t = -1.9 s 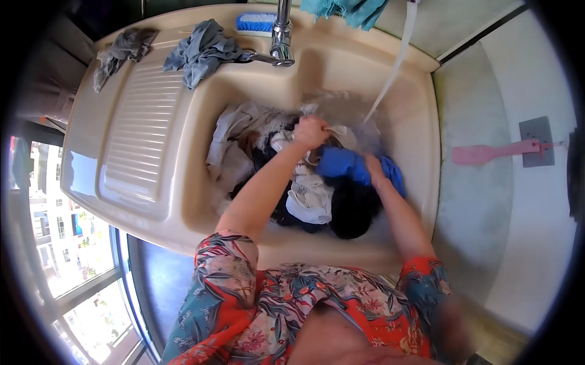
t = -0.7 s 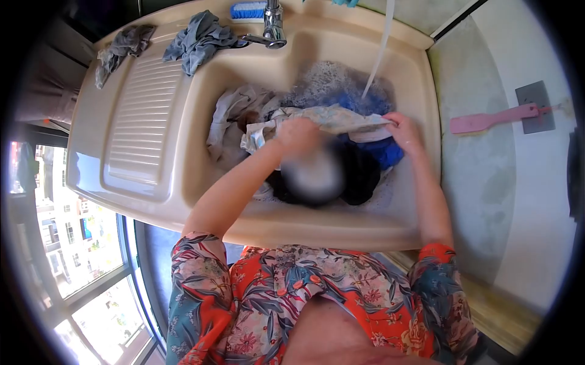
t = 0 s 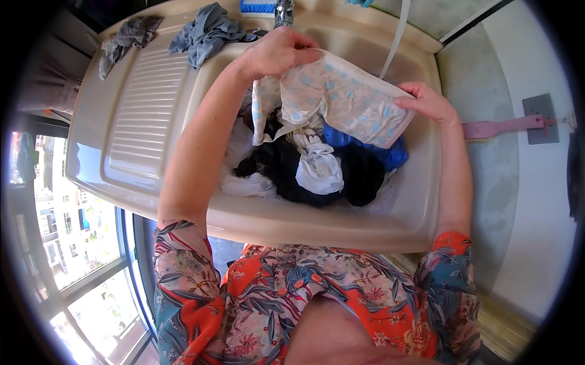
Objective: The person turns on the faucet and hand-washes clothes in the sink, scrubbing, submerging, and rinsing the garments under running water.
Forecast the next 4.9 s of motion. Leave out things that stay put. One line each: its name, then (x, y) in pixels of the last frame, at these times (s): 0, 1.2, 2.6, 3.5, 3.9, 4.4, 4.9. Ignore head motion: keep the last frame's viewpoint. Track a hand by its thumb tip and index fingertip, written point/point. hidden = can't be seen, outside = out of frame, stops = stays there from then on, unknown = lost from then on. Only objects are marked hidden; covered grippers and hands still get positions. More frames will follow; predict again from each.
white garment with pale blue print: (336, 99) (351, 97) (337, 97) (345, 91) (357, 122) (365, 114) (349, 101)
left hand: (316, 57)/(313, 58) (351, 77)/(352, 76) (342, 127)/(340, 110) (335, 73)/(328, 72) (348, 143)/(342, 128) (337, 117)/(341, 104) (333, 99)/(331, 90)
right hand: (396, 103)/(388, 98) (376, 95)/(368, 90) (356, 114)/(358, 113) (362, 89)/(366, 93) (365, 142)/(369, 146) (385, 115)/(386, 117) (364, 110)/(367, 109)

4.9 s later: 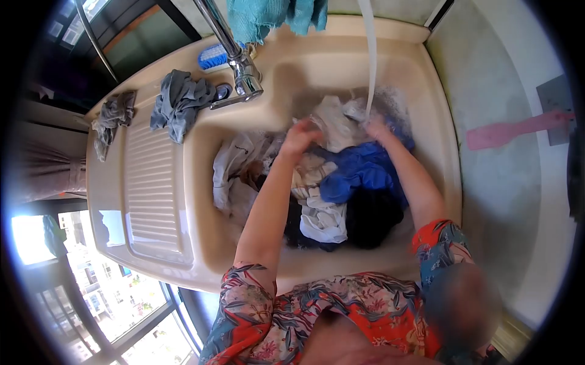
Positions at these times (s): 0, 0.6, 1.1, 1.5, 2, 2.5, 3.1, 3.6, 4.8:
white garment with pale blue print: (338, 123) (329, 134) (335, 124) (324, 146) (337, 136) (326, 117) (332, 123) (329, 117) (337, 132)
chrome faucet lever: (229, 101) (229, 101) (229, 101) (229, 101) (229, 101) (229, 101) (229, 101) (222, 91) (218, 93)
left hand: (319, 132)/(316, 120) (308, 120)/(314, 118) (314, 119)/(318, 121) (308, 129)/(309, 127) (328, 128)/(319, 109) (307, 114)/(305, 107) (235, 131)/(240, 130) (205, 89)/(213, 97) (327, 127)/(320, 102)
right hand: (357, 125)/(361, 122) (333, 113)/(338, 117) (344, 123)/(349, 126) (324, 121)/(334, 126) (338, 120)/(326, 108) (345, 116)/(335, 113) (349, 111)/(349, 106) (348, 132)/(348, 129) (333, 124)/(337, 117)

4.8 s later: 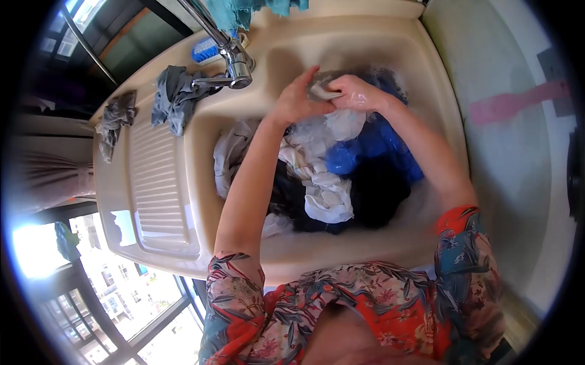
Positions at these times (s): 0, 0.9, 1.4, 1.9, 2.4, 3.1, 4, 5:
white garment with pale blue print: (336, 111) (332, 93) (318, 95) (330, 127) (312, 117) (322, 164) (312, 168) (311, 177)
left hand: (325, 106)/(317, 83) (318, 86)/(309, 77) (344, 127)/(345, 104) (318, 121)/(307, 103) (313, 141)/(311, 116) (326, 152)/(329, 139) (329, 152)/(328, 146) (324, 161)/(321, 154)
right hand: (331, 103)/(335, 96) (338, 80)/(331, 78) (334, 79)/(327, 77) (327, 110)/(308, 94) (322, 98)/(312, 105) (298, 123)/(288, 104) (283, 124)/(283, 114) (276, 124)/(274, 113)

